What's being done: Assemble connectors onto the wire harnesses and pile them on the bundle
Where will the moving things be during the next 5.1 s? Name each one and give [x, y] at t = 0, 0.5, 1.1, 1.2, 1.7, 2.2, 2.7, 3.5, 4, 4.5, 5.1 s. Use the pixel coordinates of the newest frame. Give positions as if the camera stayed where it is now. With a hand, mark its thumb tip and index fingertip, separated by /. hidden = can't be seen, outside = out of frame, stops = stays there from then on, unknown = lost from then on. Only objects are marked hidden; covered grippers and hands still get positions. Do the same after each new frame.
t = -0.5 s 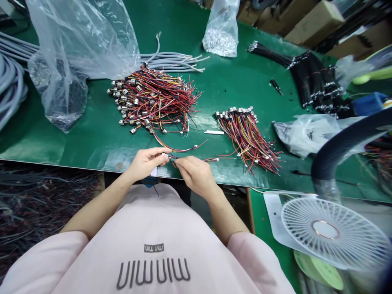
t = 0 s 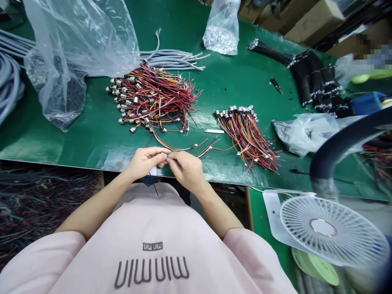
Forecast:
right hand: [171, 159]/[167, 163] [174, 159]/[171, 162] [174, 160]/[172, 165] [172, 159]/[170, 165] [185, 160]/[183, 161] [181, 159]/[180, 162] [175, 159]/[173, 163] [180, 158]/[178, 159] [175, 156]/[173, 161] [177, 157]/[173, 160] [173, 157]/[173, 160]

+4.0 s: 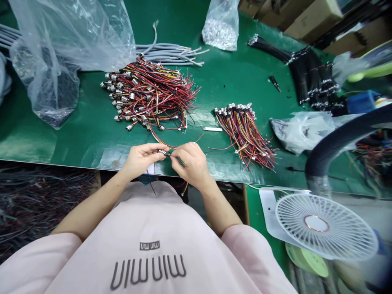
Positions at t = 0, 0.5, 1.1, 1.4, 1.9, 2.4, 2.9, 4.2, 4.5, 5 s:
right hand: [173, 155]/[170, 159] [174, 156]/[171, 159] [170, 155]/[171, 158] [170, 154]/[168, 157] [174, 155]/[173, 161] [172, 155]/[170, 158] [185, 161]/[183, 163] [174, 157]/[171, 161] stops

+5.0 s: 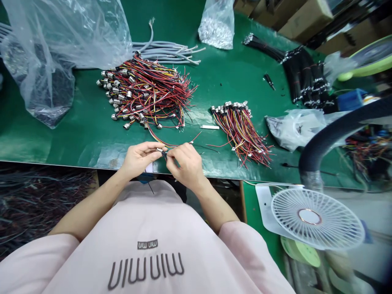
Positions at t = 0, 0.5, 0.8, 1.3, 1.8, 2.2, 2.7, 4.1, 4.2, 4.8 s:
red, yellow and black wire harness with metal connector: [168, 154] [174, 158] [176, 157] [173, 153] [170, 156] [170, 158] [175, 162] [248, 132] [246, 131] hidden
left hand: [164, 154]/[164, 147] [161, 152]/[163, 145] [163, 153]/[165, 145] [166, 155]/[167, 147] [165, 153]/[165, 147] [166, 155]/[166, 148] [165, 152]/[163, 147] [158, 145]/[161, 143] [159, 146]/[162, 144] [151, 151]/[154, 150]
right hand: [169, 153]/[168, 160] [181, 160]/[178, 161] [184, 158]/[180, 160] [173, 154]/[172, 157] [171, 155]/[168, 160] [174, 156]/[172, 163] [172, 151]/[168, 152] [250, 122]/[248, 123] [245, 120]/[242, 119] [161, 120]/[162, 121]

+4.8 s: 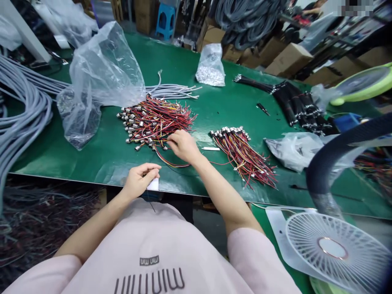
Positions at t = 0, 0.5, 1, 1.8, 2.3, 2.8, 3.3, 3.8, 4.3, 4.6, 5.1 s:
red, yellow and black wire harness with metal connector: [168, 140] [169, 148] [166, 170] [188, 177] [185, 182] [185, 186] [181, 179] [194, 179] [181, 184] [187, 179] [186, 177]
left hand: [158, 170]/[160, 169] [169, 168]/[172, 159] [175, 150]/[180, 152] [189, 182]/[184, 197] [151, 197]/[165, 192] [184, 185]/[178, 197] [181, 175]/[179, 178] [170, 191]/[195, 178] [183, 168]/[182, 172] [193, 183]/[192, 186] [181, 170]/[178, 168]
right hand: [167, 143]/[168, 144] [168, 142]/[170, 153] [169, 197]/[172, 206] [193, 166]/[185, 170] [203, 159]/[196, 165] [184, 176]/[180, 172] [187, 169]/[186, 172] [222, 167]/[211, 170] [249, 189]/[229, 176] [189, 166]/[181, 171] [183, 186]/[182, 188]

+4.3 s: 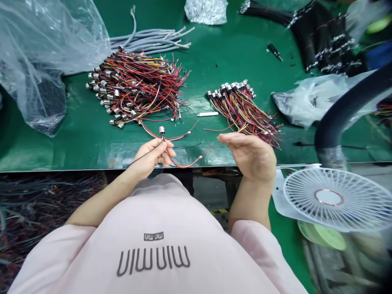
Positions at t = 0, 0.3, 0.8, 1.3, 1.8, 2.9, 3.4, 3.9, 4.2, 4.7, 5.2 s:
red, yellow and black wire harness with metal connector: [171, 159] [178, 153] [174, 152] [176, 147] [173, 150] [170, 151] [170, 152] [171, 152] [170, 151] [171, 153] [169, 156]
left hand: [170, 142]/[172, 146] [184, 157]/[185, 160] [166, 144]/[165, 142] [162, 144]/[161, 150] [163, 148]/[162, 148] [163, 151]/[161, 150] [165, 156]/[162, 152] [166, 156]/[163, 151] [165, 155]/[162, 150] [166, 157]/[162, 153] [166, 157]/[163, 154]
right hand: [250, 154]/[226, 143] [176, 138]/[170, 145] [171, 163]/[172, 164] [192, 146]/[185, 143] [178, 149]/[174, 153] [176, 152]/[175, 156] [173, 153]/[172, 157] [173, 154]/[172, 158] [176, 153]/[171, 157] [174, 154]/[170, 157] [172, 154]/[169, 159]

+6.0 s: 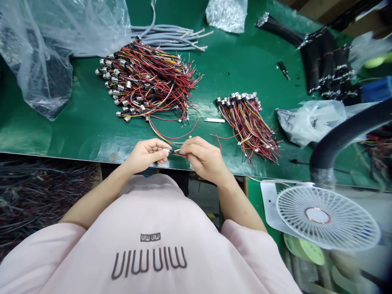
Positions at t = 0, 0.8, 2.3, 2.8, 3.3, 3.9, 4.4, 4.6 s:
red, yellow and black wire harness with metal connector: [178, 153] [176, 153] [171, 150] [169, 127] [165, 112] [182, 138] [193, 159] [200, 159]
left hand: [172, 153]/[170, 150] [173, 154]/[170, 152] [169, 141]/[164, 150] [134, 106]/[129, 118] [111, 91]/[111, 106] [142, 134]/[145, 129] [158, 148]/[160, 138] [167, 150]/[169, 140]
right hand: [190, 151]/[180, 157] [178, 153]/[175, 157] [172, 151]/[174, 159] [201, 145]/[190, 147] [201, 130]/[186, 135] [211, 157]/[190, 150] [234, 183]/[202, 170] [247, 182]/[226, 187]

